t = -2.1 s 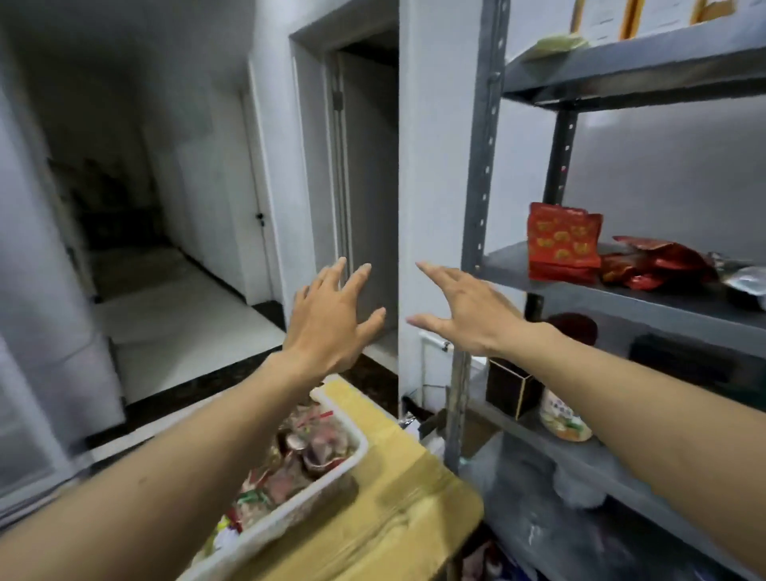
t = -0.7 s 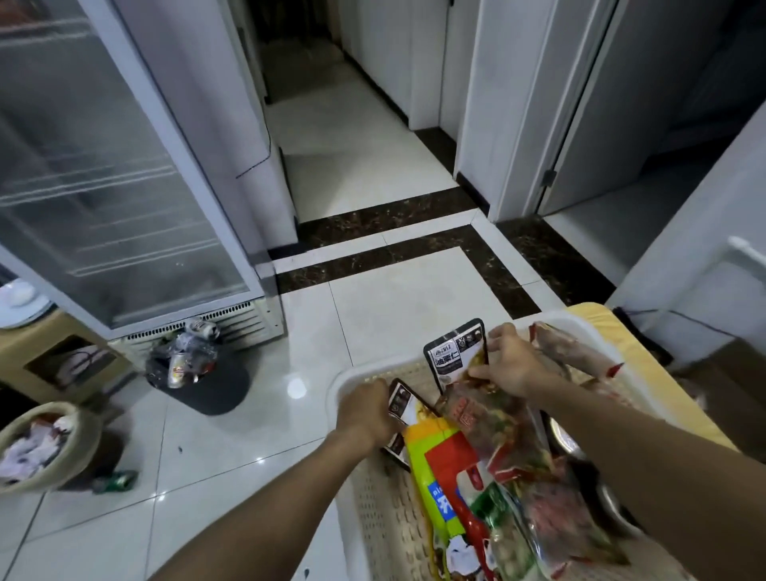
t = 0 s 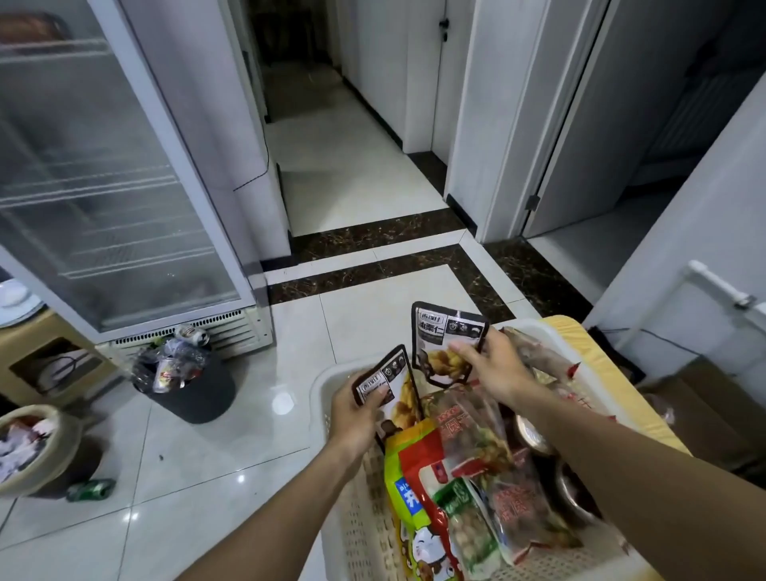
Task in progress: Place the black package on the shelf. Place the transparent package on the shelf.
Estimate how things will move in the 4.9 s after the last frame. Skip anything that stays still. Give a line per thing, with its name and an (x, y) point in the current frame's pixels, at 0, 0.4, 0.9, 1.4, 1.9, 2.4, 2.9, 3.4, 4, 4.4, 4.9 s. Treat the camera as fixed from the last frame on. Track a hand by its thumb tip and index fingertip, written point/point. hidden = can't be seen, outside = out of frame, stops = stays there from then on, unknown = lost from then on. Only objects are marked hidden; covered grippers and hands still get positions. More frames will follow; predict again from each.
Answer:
black chestnut pouch: (393, 395) (465, 403) outside hidden hidden hidden hidden hidden hidden hidden hidden
black chestnut pouch: (446, 345) (588, 332) hidden hidden hidden hidden hidden hidden hidden hidden hidden
left hand: (384, 387)/(384, 375) (453, 337)/(439, 310) outside unknown
right hand: (450, 342)/(448, 331) (634, 291)/(639, 288) unknown

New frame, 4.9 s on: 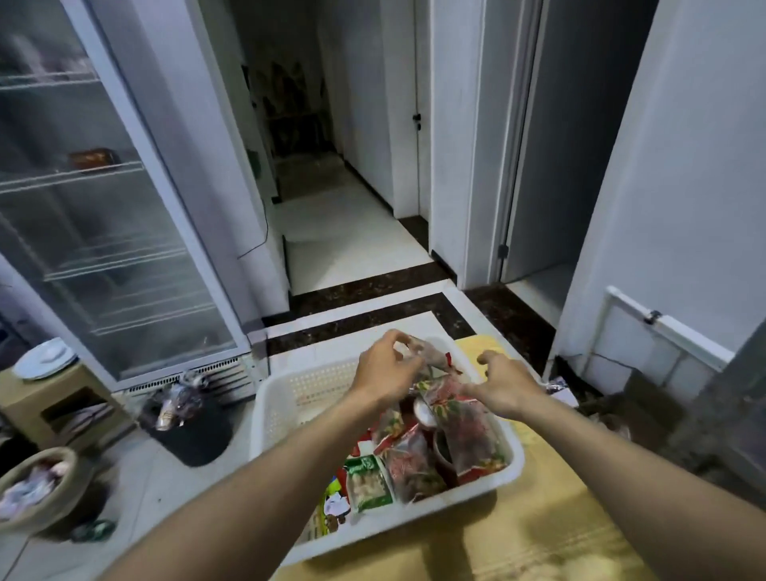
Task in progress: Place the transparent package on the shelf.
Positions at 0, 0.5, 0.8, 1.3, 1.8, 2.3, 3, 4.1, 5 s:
transparent dried longan packet: (433, 379) (444, 384) (441, 386) (436, 375) (720, 424) hidden hidden hidden hidden
transparent dried longan packet: (469, 434) (459, 431) (464, 425) (502, 391) outside hidden hidden hidden hidden
left hand: (421, 356)/(415, 342) (447, 386)/(428, 387) (437, 396)/(430, 391) (416, 376)/(414, 352) (668, 399)/(678, 351) unknown
right hand: (454, 385)/(479, 361) (446, 439)/(467, 416) (456, 435)/(476, 407) (494, 389)/(513, 359) outside unknown

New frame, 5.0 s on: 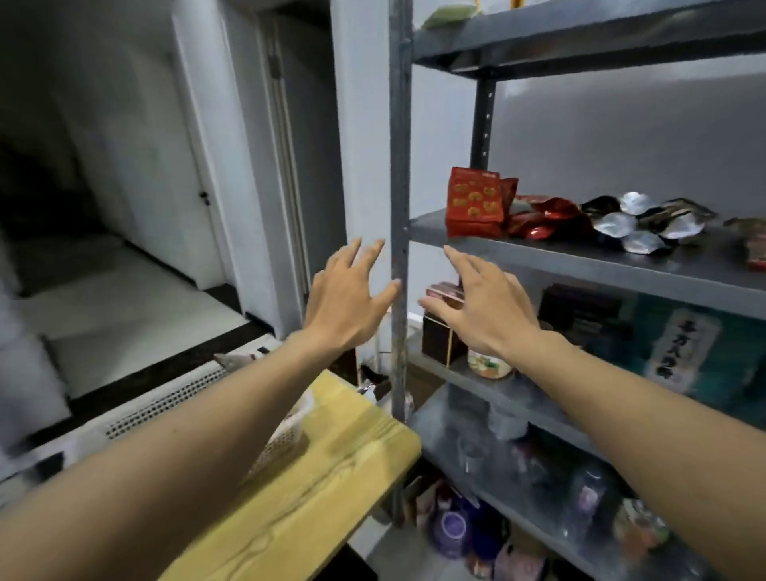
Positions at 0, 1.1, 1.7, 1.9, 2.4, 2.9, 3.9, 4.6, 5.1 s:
transparent dried longan packet: (149, 404) (149, 404) (166, 425) (169, 425) (168, 416) (182, 383) (609, 288) (725, 248) (735, 243)
transparent dried longan packet: (233, 361) (233, 361) (212, 374) (210, 378) (215, 393) (225, 363) (680, 270) outside outside
left hand: (398, 275)/(379, 231) (162, 373)/(147, 374) (177, 419)/(155, 442) (181, 418)/(163, 444) (173, 416)/(150, 413) (180, 373)/(164, 369) (599, 257)/(607, 242) (711, 220)/(712, 212) (744, 230)/(725, 203)
right hand: (419, 294)/(447, 242) (203, 350)/(225, 330) (214, 380)/(219, 371) (210, 393)/(215, 380) (206, 392)/(231, 374) (218, 354)/(231, 346) (680, 254)/(720, 224) outside outside

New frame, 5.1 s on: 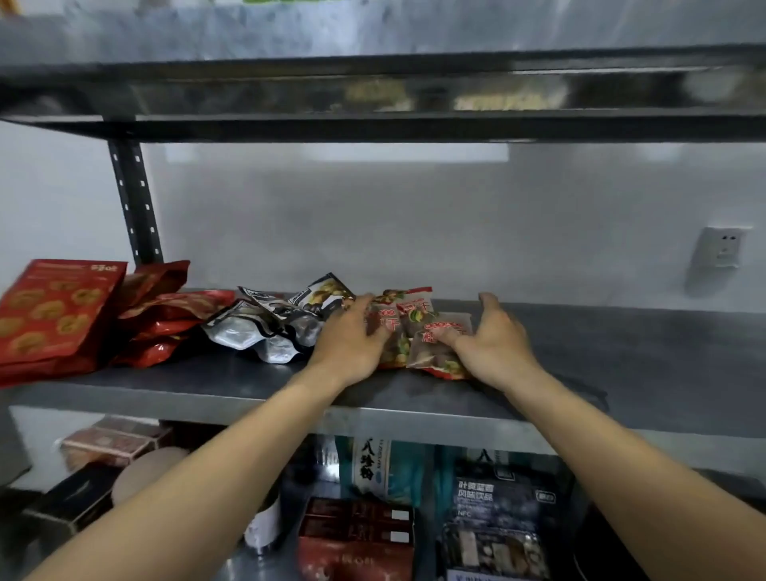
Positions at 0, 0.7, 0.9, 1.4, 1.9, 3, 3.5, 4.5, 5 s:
transparent dried longan packet: (388, 335) (367, 341) stops
transparent dried longan packet: (439, 344) (443, 363) stops
transparent dried longan packet: outside outside outside outside outside outside hidden outside (35, 522)
left hand: (388, 322)/(373, 289) (228, 354)/(202, 290) outside unknown
right hand: (432, 326)/(478, 290) (226, 386)/(265, 278) outside unknown

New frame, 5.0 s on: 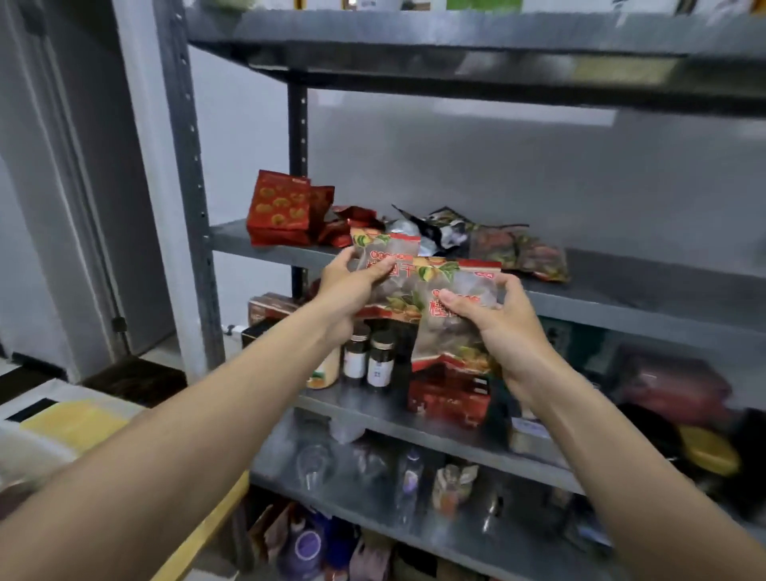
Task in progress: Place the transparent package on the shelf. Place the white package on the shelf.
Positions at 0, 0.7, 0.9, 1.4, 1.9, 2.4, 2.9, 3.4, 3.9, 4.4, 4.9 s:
transparent dried longan packet: (389, 276) (556, 245) (548, 238) (530, 246) (533, 252) (539, 253) (534, 250) stops
transparent dried longan packet: (456, 315) (637, 261) (602, 255) (584, 258) stops
left hand: (391, 262)/(376, 249) (559, 223)/(555, 229) (550, 219)/(544, 224) (534, 230)/(534, 234) (541, 237)/(520, 228) (546, 239)/(526, 216) (561, 243)/(541, 207) (474, 234)/(448, 191) (15, 358)/outside outside outside
right hand: (438, 290)/(468, 274) (622, 242)/(637, 239) (589, 242)/(602, 239) (568, 242)/(572, 250) (581, 236)/(595, 254) (582, 243)/(600, 248) (566, 251)/(584, 212) (477, 243)/(503, 185) (26, 367)/(99, 271) outside outside

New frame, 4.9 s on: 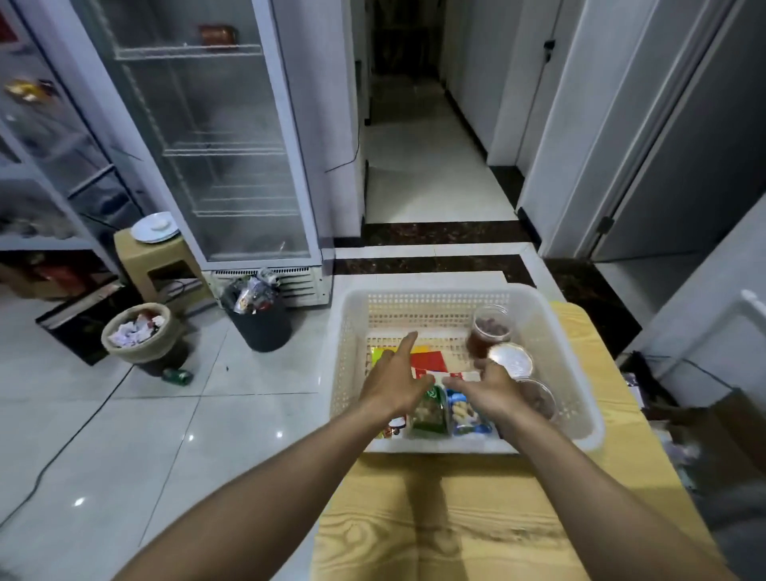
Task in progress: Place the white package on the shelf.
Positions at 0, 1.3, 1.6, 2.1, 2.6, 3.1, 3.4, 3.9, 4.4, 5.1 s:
white and green peanut packet: (429, 407) (420, 400) (415, 384) (437, 328) (567, 366) outside hidden hidden hidden hidden
white and blue peanut packet: (467, 410) (441, 399) (437, 386) (473, 344) (635, 400) hidden hidden hidden hidden hidden
left hand: (440, 377)/(417, 329) (416, 397)/(419, 386) (415, 378)/(419, 371) (441, 334)/(447, 322) (570, 371)/(586, 339) unknown
right hand: (443, 382)/(458, 368) (410, 389)/(448, 389) (407, 377)/(438, 368) (467, 333)/(488, 306) (633, 389)/(664, 342) unknown

